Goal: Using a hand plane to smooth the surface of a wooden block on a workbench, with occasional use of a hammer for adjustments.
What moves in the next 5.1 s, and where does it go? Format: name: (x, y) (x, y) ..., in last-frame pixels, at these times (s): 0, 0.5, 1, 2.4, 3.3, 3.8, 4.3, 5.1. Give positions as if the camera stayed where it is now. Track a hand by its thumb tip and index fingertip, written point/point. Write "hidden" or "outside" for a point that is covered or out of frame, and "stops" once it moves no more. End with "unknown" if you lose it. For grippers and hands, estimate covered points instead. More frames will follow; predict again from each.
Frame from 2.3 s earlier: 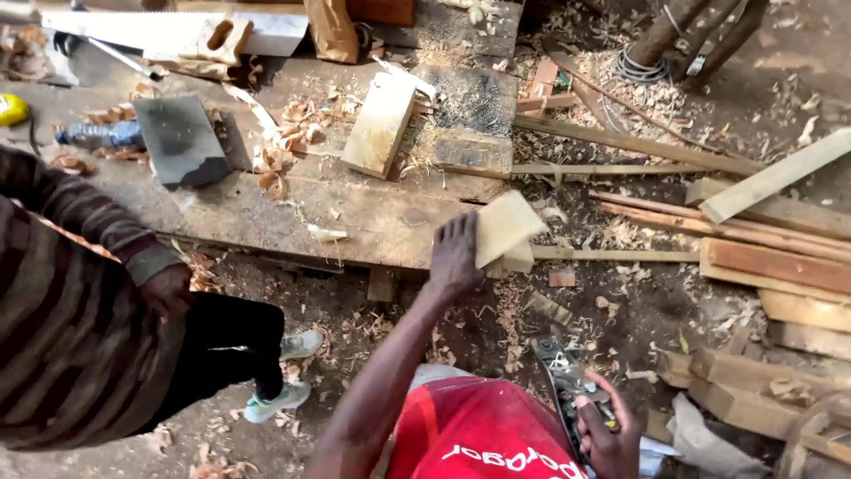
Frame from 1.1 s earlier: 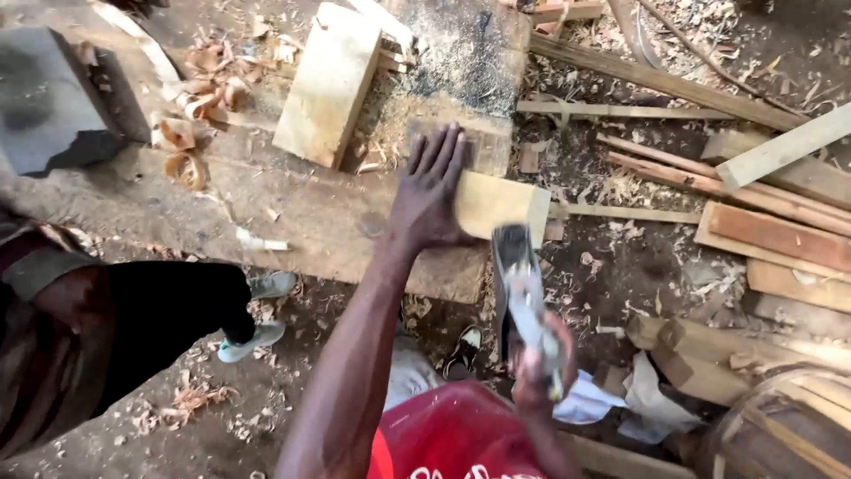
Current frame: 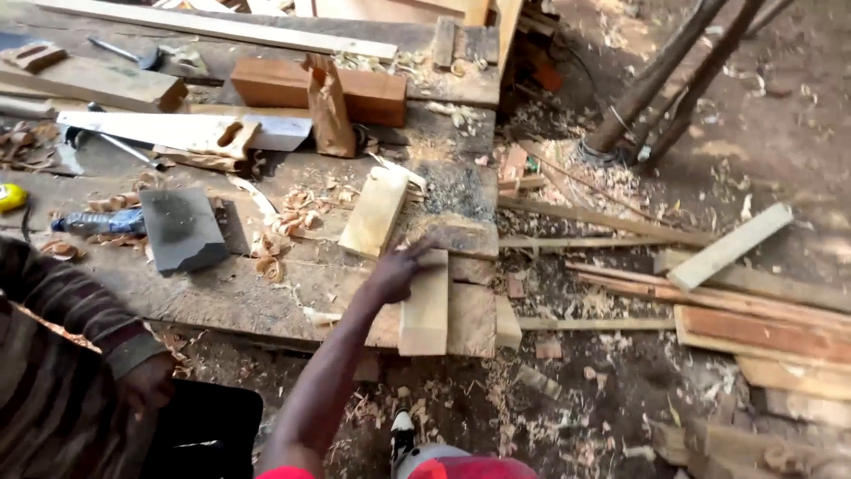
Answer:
pale wooden block with angled end: (424, 303) (420, 300) (436, 296) (448, 311) (451, 300) (450, 299) (449, 299) (457, 298)
metal hand plane: hidden outside (529, 424) (482, 240) (481, 385) (476, 363) (480, 284) (479, 390)
left hand: (403, 285)/(438, 260) (421, 329)/(375, 329) (452, 344)/(434, 311) (444, 373)/(439, 306) (444, 369)/(440, 298) (444, 364)/(435, 301) (444, 363)/(435, 296) (448, 369)/(439, 301)

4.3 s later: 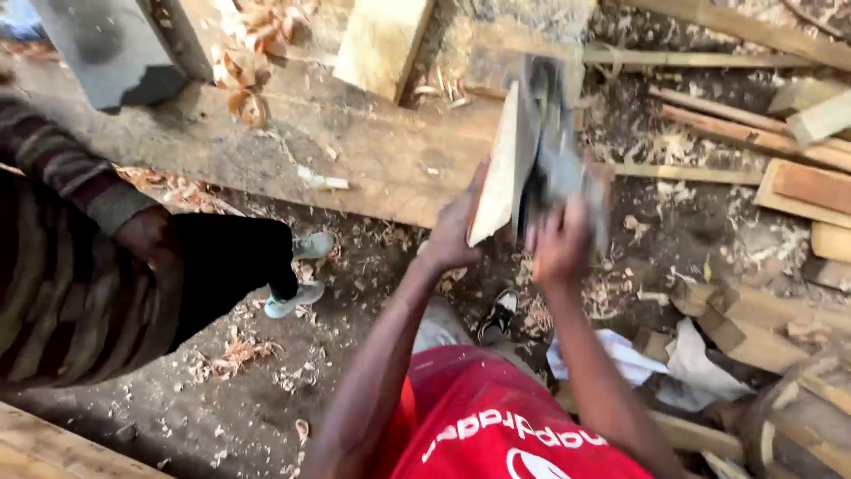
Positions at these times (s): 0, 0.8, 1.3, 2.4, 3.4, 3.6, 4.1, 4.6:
pale wooden block with angled end: (503, 166) (513, 164) (496, 171) (533, 135) (543, 138) (536, 135) (555, 147) (552, 138)
metal hand plane: (552, 153) (523, 286) (604, 197) (593, 267) (640, 66) (610, 166) (688, 36) (645, 61)
left hand: (484, 243)/(483, 163) (488, 251)/(487, 168) (470, 224)/(463, 186) (539, 177)/(552, 64) (537, 176)/(566, 59) (528, 178)/(562, 64) (535, 185)/(569, 69) (541, 175)/(574, 55)
right hand: (561, 211)/(558, 203) (542, 321)/(547, 293) (636, 249)/(642, 214) (624, 318)/(620, 280) (686, 99)/(683, 82) (666, 207)/(633, 233) (751, 61)/(696, 96) (675, 76)/(673, 75)

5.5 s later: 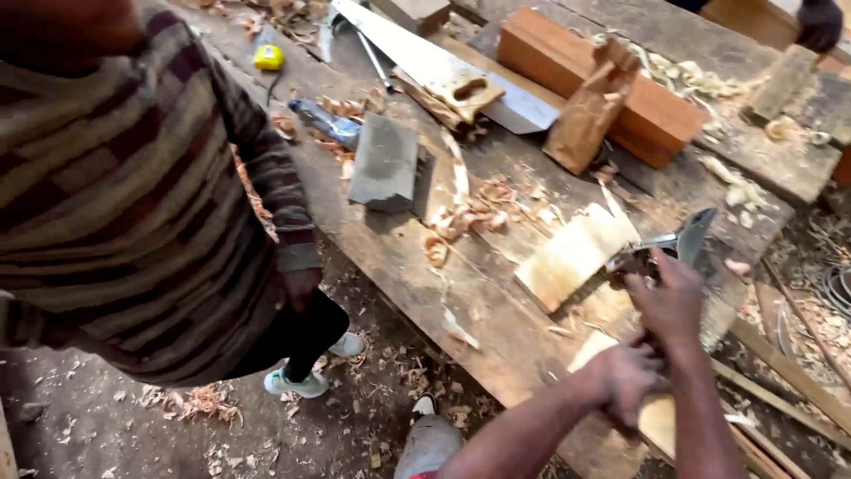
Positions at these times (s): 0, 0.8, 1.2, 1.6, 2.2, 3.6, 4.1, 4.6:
pale wooden block with angled end: (632, 389) (648, 409) (601, 358) (519, 300) (492, 299) (518, 260) stops
pale wooden block: (574, 257) (574, 257) (574, 257) (574, 257) (557, 264) (508, 280) (519, 294) (519, 294)
metal hand plane: (681, 249) (655, 262) stops
brown paper bag: (593, 109) (593, 109) (593, 109) (593, 109) (593, 109) (593, 109) (576, 118) (551, 179)
left hand: (629, 434)/(679, 386) (642, 449)/(690, 401) (607, 387)/(605, 323) (506, 299)/(517, 265) (462, 231)/(465, 240) (483, 226)/(488, 201) (537, 111)/(547, 72) (546, 171)/(549, 165)
right hand: (636, 277)/(662, 244) (730, 441)/(732, 458) (755, 445)/(762, 439) (544, 333)/(554, 317) (544, 223)/(609, 222) (520, 307)/(518, 338) (598, 88)/(620, 98) (586, 164)/(592, 165)

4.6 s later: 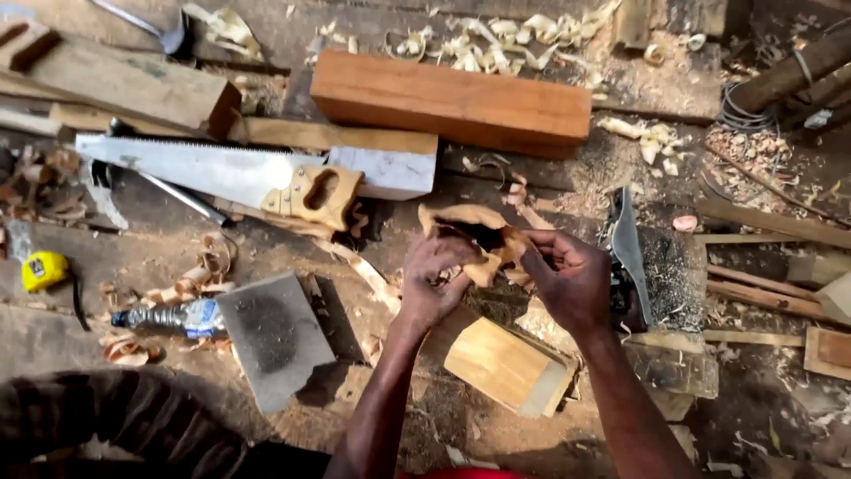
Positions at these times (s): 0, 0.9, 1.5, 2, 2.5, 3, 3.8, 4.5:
pale wooden block with angled end: (508, 366) (510, 389) outside outside outside outside outside outside
pale wooden block: (519, 382) (524, 379) outside outside outside outside outside outside
brown paper bag: (476, 242) (469, 194) (469, 194) (469, 194) (469, 194) (469, 194) (469, 194) hidden
left hand: (474, 267)/(473, 258) outside outside outside outside outside outside outside
right hand: (516, 251)/(520, 239) (538, 455)/(541, 367) outside outside outside outside outside (93, 206)/(98, 191)

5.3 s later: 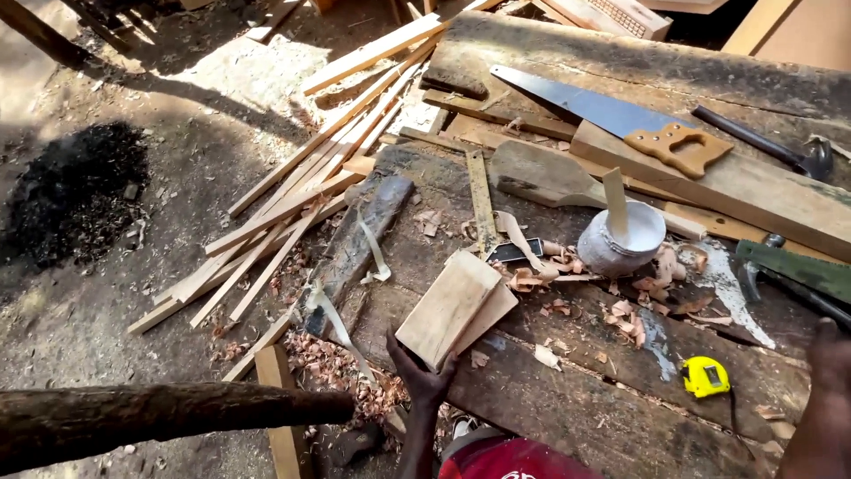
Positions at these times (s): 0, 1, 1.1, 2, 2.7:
pale wooden block with angled end: (448, 309) (457, 310) (460, 312) (466, 318) (467, 320)
pale wooden block: (479, 319) (476, 329) (478, 329) (473, 337) (476, 337)
claw hammer with metal handle: (795, 289) (691, 324) (673, 335) (573, 307) (572, 302)
left hand: (454, 352)/(390, 328) (442, 371)/(407, 322) (439, 371)/(412, 319) (447, 372)/(411, 316) (452, 373)/(419, 318)

